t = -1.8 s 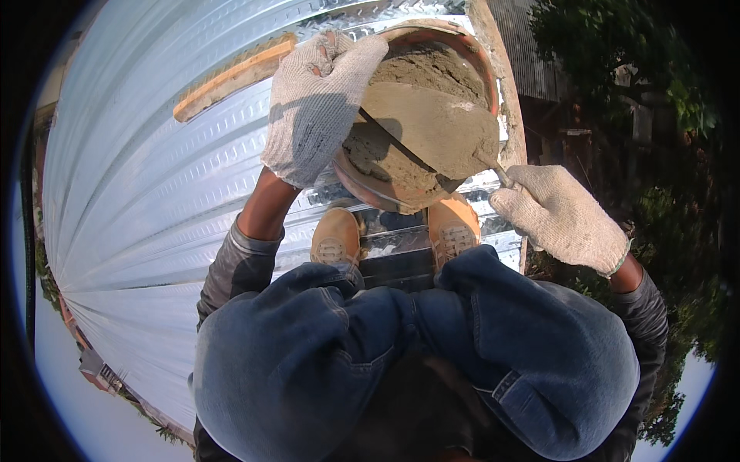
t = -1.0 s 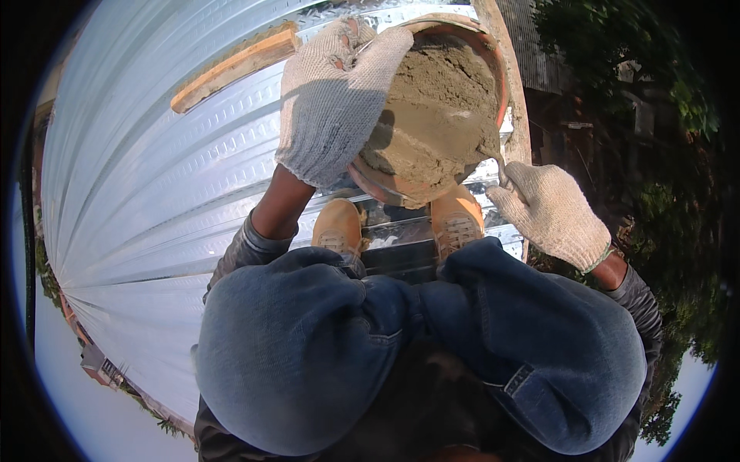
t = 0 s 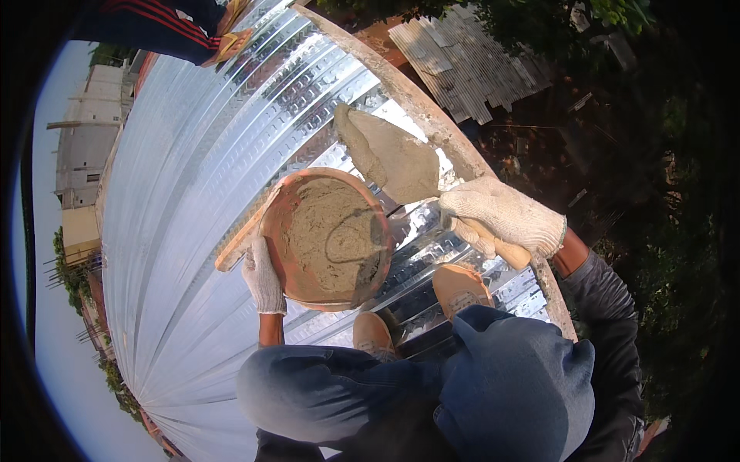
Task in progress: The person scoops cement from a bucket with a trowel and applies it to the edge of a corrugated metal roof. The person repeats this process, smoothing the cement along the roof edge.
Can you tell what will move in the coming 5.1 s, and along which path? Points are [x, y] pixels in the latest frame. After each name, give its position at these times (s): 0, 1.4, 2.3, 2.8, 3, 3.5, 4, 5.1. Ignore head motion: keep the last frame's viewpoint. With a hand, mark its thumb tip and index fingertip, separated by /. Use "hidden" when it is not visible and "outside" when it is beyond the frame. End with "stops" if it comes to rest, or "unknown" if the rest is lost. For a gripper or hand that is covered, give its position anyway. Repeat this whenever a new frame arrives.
steel trowel with wooden handle: [402, 164] [400, 69] [371, 55] [405, 125] [398, 109] [379, 71] [385, 73] [394, 66]
orange bucket of cement: [326, 239] [304, 256] [313, 257] [311, 251] [303, 255] [307, 257] [309, 255] [316, 252]
left hand: [256, 241]/[265, 238] [245, 249]/[257, 252] [250, 250]/[260, 254] [250, 241]/[262, 246] [244, 249]/[255, 253] [244, 247]/[254, 249] [247, 245]/[259, 251] [250, 246]/[260, 256]
right hand: [445, 201]/[444, 221] [396, 109]/[397, 107] [380, 80]/[382, 81] [371, 116]/[374, 112] [383, 123]/[386, 117] [380, 106]/[381, 103] [385, 114]/[390, 108] [404, 100]/[409, 99]

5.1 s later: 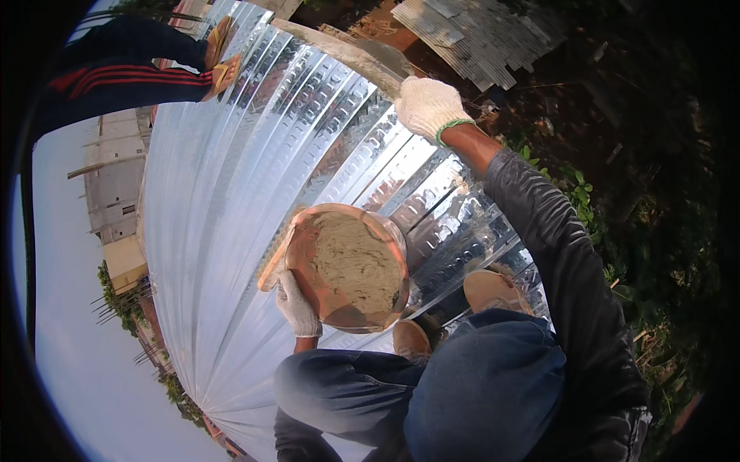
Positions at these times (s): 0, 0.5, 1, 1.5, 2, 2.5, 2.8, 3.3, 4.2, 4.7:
steel trowel with wooden handle: [387, 67] [380, 73] [403, 83] [523, 112] [439, 228] [417, 271] [419, 260] [425, 84] [386, 71] [380, 84]
orange bucket of cement: [347, 268] [344, 268] [343, 263] [343, 258] [367, 242] [383, 239] [386, 232] [336, 259] [338, 263] [337, 268]
left hand: [282, 273]/[294, 280] [282, 274]/[294, 275] [281, 271]/[292, 269] [282, 267]/[292, 261] [292, 229]/[301, 228] [325, 192]/[322, 205] [322, 189]/[321, 205] [283, 269]/[292, 267] [283, 272]/[293, 272] [280, 276]/[291, 276]
right hand: [405, 102]/[412, 98] [403, 84]/[408, 81] [420, 118]/[433, 115] [521, 164]/[529, 164] [499, 279]/[503, 255] [477, 299]/[480, 277] [483, 310]/[467, 291] [452, 141]/[461, 158] [402, 109]/[409, 107] [399, 122]/[402, 120]

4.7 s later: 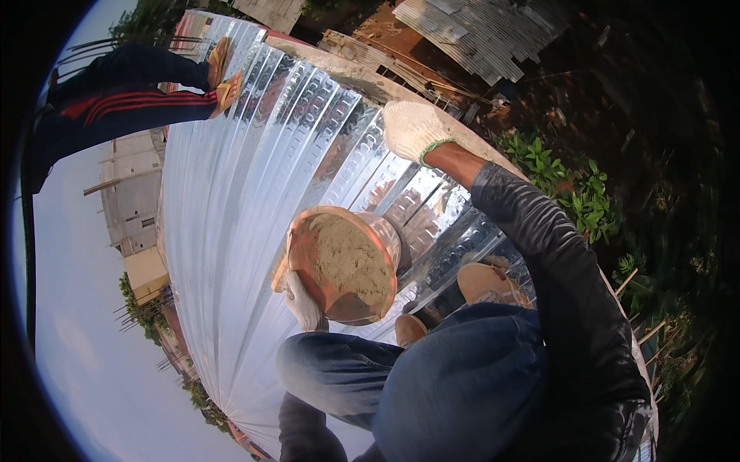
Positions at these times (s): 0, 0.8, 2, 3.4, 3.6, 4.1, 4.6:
steel trowel with wooden handle: [370, 90] [358, 78] [383, 77] [357, 69] [351, 69] [377, 109] [344, 56]
right hand: [391, 124]/[394, 122] [375, 118]/[378, 115] [398, 121]/[402, 118] [376, 108]/[382, 104] [373, 93]/[376, 89] [381, 127]/[386, 120] [380, 66]/[381, 60]

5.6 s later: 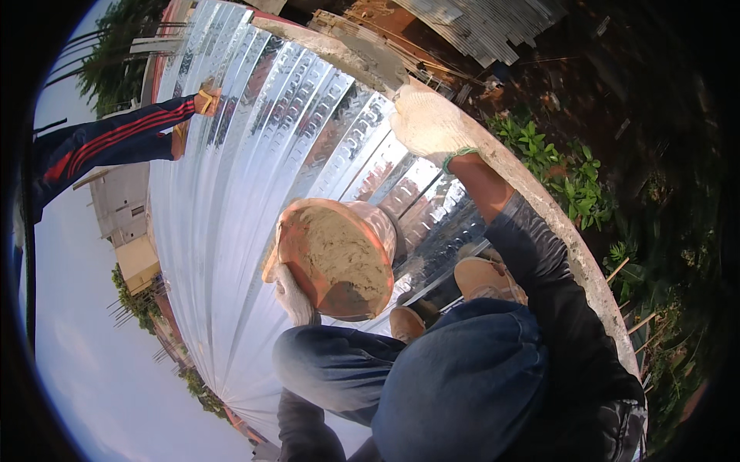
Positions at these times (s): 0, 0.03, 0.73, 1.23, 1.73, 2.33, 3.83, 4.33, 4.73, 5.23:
steel trowel with wooden handle: [382, 66] [388, 60] [377, 79] [414, 80] [410, 101] [401, 74] [361, 70] [347, 61] [358, 62] [352, 69]
right hand: [388, 116]/[396, 104] [394, 115]/[403, 104] [376, 125]/[394, 124] [414, 120]/[430, 141] [406, 131]/[417, 155] [404, 107]/[416, 122] [380, 116]/[391, 108] [360, 91]/[366, 89] [372, 106]/[376, 93] [367, 102]/[371, 98]

